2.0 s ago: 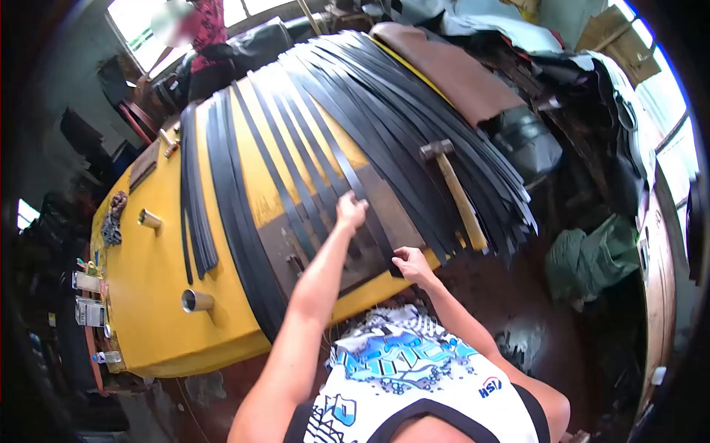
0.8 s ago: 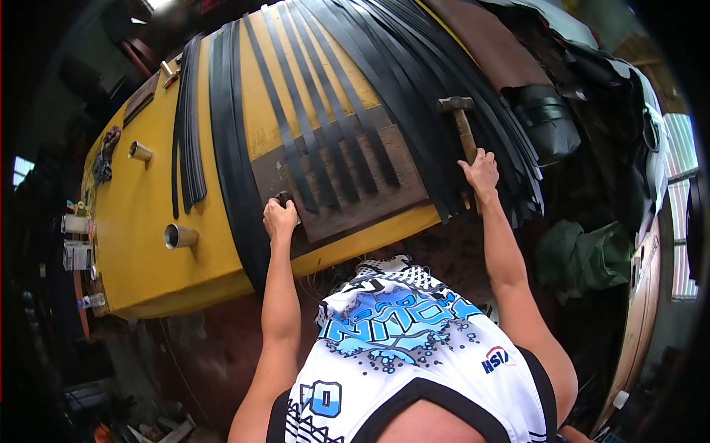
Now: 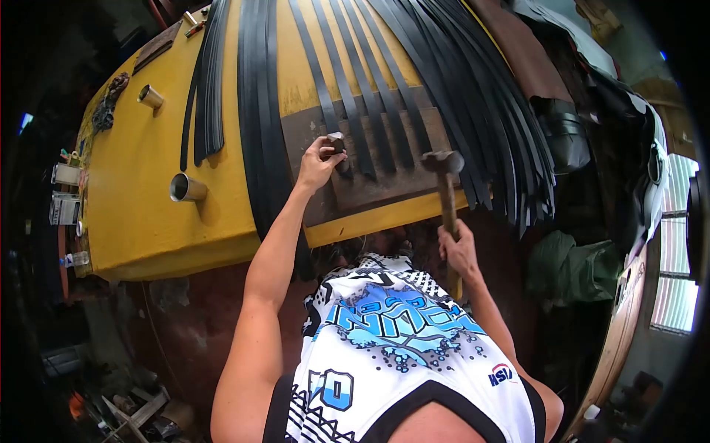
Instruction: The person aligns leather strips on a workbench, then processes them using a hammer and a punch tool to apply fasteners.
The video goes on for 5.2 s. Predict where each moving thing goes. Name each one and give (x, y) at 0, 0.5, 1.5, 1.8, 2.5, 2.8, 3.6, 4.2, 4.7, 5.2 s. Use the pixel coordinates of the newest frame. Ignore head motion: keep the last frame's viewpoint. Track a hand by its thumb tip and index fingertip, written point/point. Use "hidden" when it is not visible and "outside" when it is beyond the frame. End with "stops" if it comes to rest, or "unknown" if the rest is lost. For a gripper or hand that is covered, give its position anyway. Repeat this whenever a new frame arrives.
wooden-handled hammer: (447, 199) (414, 227) (411, 217) (453, 161) (415, 211) (417, 216) (417, 217) (455, 159) (418, 187) (434, 213)
metal punch tool: (336, 148) (338, 149) (344, 163) (342, 164) (332, 148) (362, 146) (361, 147) (366, 155) (358, 151) (383, 137)
left hand: (342, 154)/(338, 142) (342, 155)/(339, 143) (347, 167)/(342, 158) (345, 166)/(340, 159) (342, 151)/(339, 143) (367, 152)/(363, 146) (367, 152)/(362, 144) (369, 162)/(362, 155) (360, 148)/(356, 145) (387, 143)/(383, 135)
right hand: (439, 228)/(442, 232) (408, 255)/(415, 256) (421, 243)/(421, 253) (430, 225)/(406, 205) (428, 235)/(425, 252) (428, 240)/(427, 258) (429, 240)/(429, 254) (458, 203)/(439, 209) (435, 211)/(432, 233) (444, 237)/(445, 252)

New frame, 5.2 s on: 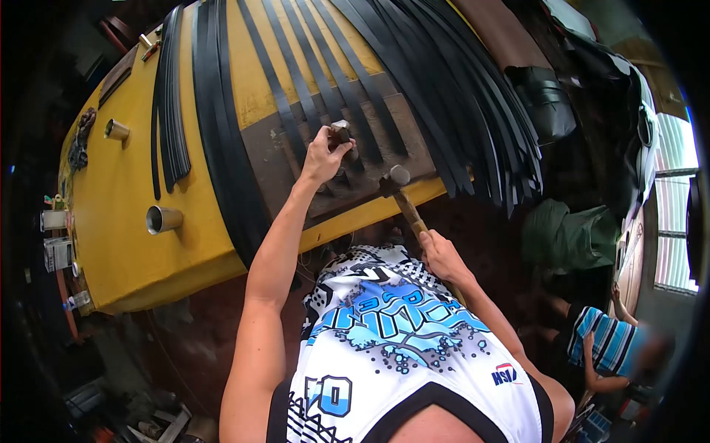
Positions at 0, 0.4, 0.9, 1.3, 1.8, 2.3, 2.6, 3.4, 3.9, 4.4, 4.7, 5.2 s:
wooden-handled hammer: (408, 208) (408, 208) (412, 198) (395, 163) (429, 200) (427, 202) (427, 203) (519, 146) (441, 194) (441, 204) stops
metal punch tool: (342, 137) (350, 142) (352, 150) (354, 155) (360, 132) (374, 135) (372, 136) (376, 148) (368, 132) (400, 122) stops
left hand: (348, 142)/(343, 134) (355, 148)/(349, 139) (356, 157)/(348, 149) (357, 161)/(348, 154) (366, 139)/(360, 133) (377, 142)/(368, 135) (375, 143)/(369, 135) (379, 154)/(370, 147) (374, 135)/(368, 130) (399, 130)/(392, 124) stops
right hand: (421, 233)/(425, 247) (422, 233)/(427, 247) (428, 227)/(429, 243) (409, 201)/(418, 206) (442, 222)/(440, 242) (439, 227)/(441, 244) (439, 227)/(441, 243) (481, 198)/(458, 184) (454, 219)/(453, 240) (452, 229)/(455, 244) stops

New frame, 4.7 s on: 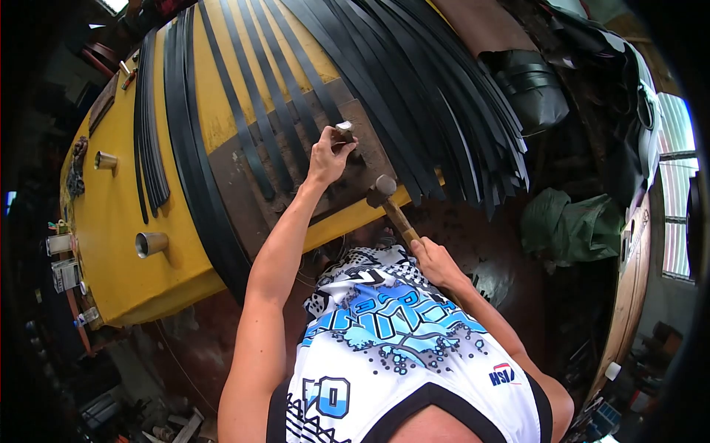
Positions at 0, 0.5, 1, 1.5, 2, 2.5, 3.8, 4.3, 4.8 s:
wooden-handled hammer: (397, 216) (397, 216) (398, 217) (426, 152) (400, 167) (402, 125) (396, 127) stops
metal punch tool: (345, 135) (347, 137) (347, 138) (351, 146) (350, 148) (252, 178) (242, 218) stops
long black leather strip: (312, 78) (312, 78) (312, 78) (312, 78) (312, 78) (312, 78) (312, 78) (273, 67) hidden
left hand: (351, 143)/(344, 135) (352, 144)/(347, 134) (351, 145)/(346, 136) (355, 153)/(347, 145) (356, 153)/(347, 146) (265, 179)/(255, 176) (339, 238)/(341, 230) (267, 180)/(246, 162) (260, 181)/(252, 172)
right hand: (413, 241)/(421, 254) (413, 241)/(422, 253) (414, 240)/(422, 252) (440, 201)/(431, 207) (416, 188)/(421, 210) (410, 151)/(424, 144) (339, 143)/(349, 127) (307, 153)/(324, 134) (272, 169)/(291, 151)

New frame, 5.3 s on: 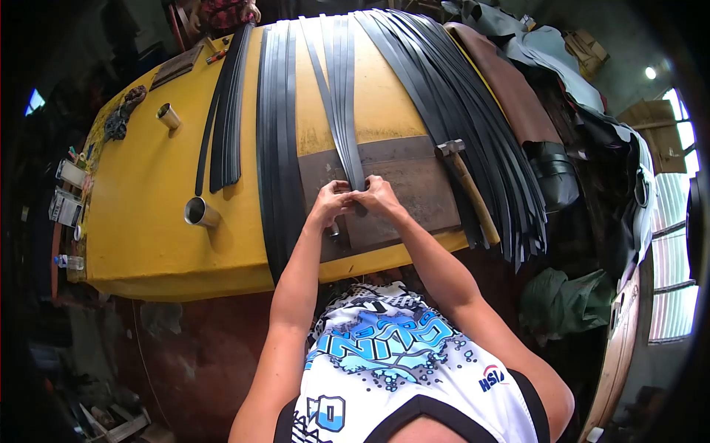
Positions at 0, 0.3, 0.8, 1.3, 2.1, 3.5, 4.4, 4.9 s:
bunch of five black leather strips: (341, 116) (336, 118) (314, 132) (282, 173) (270, 176) (243, 167) (265, 183) (260, 188)
left hand: (352, 193)/(349, 185) (352, 180)/(353, 195) (321, 221)/(308, 224) (267, 352)/(257, 357) (296, 363)/(293, 369) (290, 373)/(285, 377) (292, 378)/(294, 386) (280, 336)/(284, 344)
right hand: (352, 195)/(367, 189) (339, 212)/(354, 203) (300, 154)/(303, 159) (283, 129)/(304, 119) (260, 133)/(275, 116) (224, 7)/outside (259, 115)/(267, 103) (254, 155)/(250, 149)

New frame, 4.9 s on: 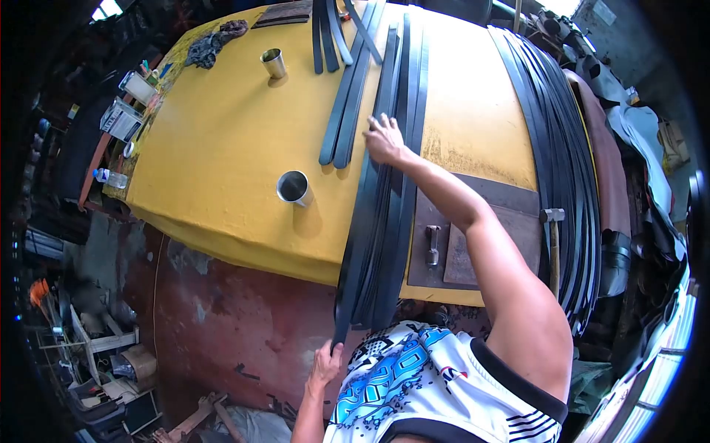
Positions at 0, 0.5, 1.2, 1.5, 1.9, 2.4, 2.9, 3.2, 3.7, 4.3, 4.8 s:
bunch of five black leather strips: (367, 183) (361, 199) (357, 190) (368, 183) (366, 183) (369, 187) (379, 146) stops
left hand: (342, 343)/(339, 349) (353, 352)/(338, 348) (325, 346)/(322, 348) (325, 317)/(326, 316) (331, 290)/(328, 288) (341, 276)/(341, 286) (339, 281)/(326, 276) (434, 288)/(434, 282) (491, 334)/(492, 331) (472, 356)/(471, 349) (472, 359)/(471, 354)
right hand: (370, 145)/(367, 136) (368, 242)/(343, 228) (360, 227)/(349, 191) (375, 197)/(362, 164) (366, 226)/(348, 222) (363, 228)/(347, 221) (467, 257)/(473, 246) (544, 277)/(549, 275) (563, 301)/(570, 299) (561, 304)/(569, 301) (571, 305)/(577, 303)

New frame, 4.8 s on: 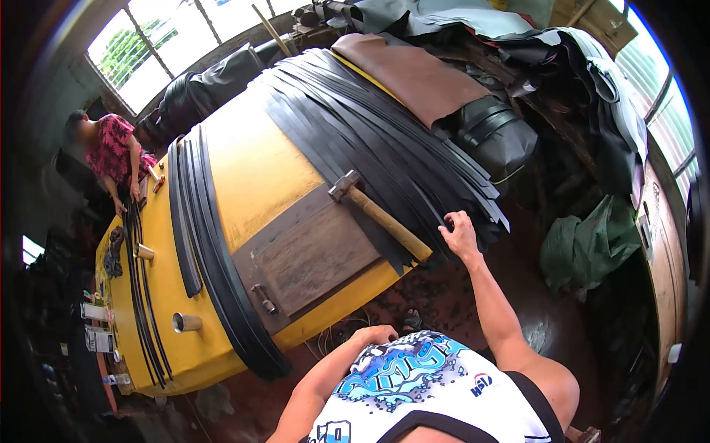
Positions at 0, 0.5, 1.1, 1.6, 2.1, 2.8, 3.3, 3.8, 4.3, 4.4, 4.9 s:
long black leather strip: hidden hidden (403, 112) (385, 132) (392, 171) (388, 174) (387, 173) (370, 187) (365, 213) (361, 217) (307, 249)
left hand: (393, 350)/(396, 344) (389, 310)/(390, 305) (380, 319)/(377, 314) (380, 325)/(378, 321) (405, 304)/(406, 300) (415, 301)/(414, 296) (422, 262)/(422, 255) (407, 262)/(404, 252) (376, 242)/(381, 243) (363, 234)/(370, 237) (325, 255)/(335, 255)
right hand: (442, 227)/(447, 219) (471, 175)/(476, 171) (456, 167)/(462, 159) (428, 196)/(425, 200) (444, 258)/(430, 257) (445, 281)/(437, 283) (439, 282)/(432, 283) (422, 297)/(417, 302) (425, 330)/(420, 332) (428, 331)/(426, 329) (434, 387)/(436, 379)

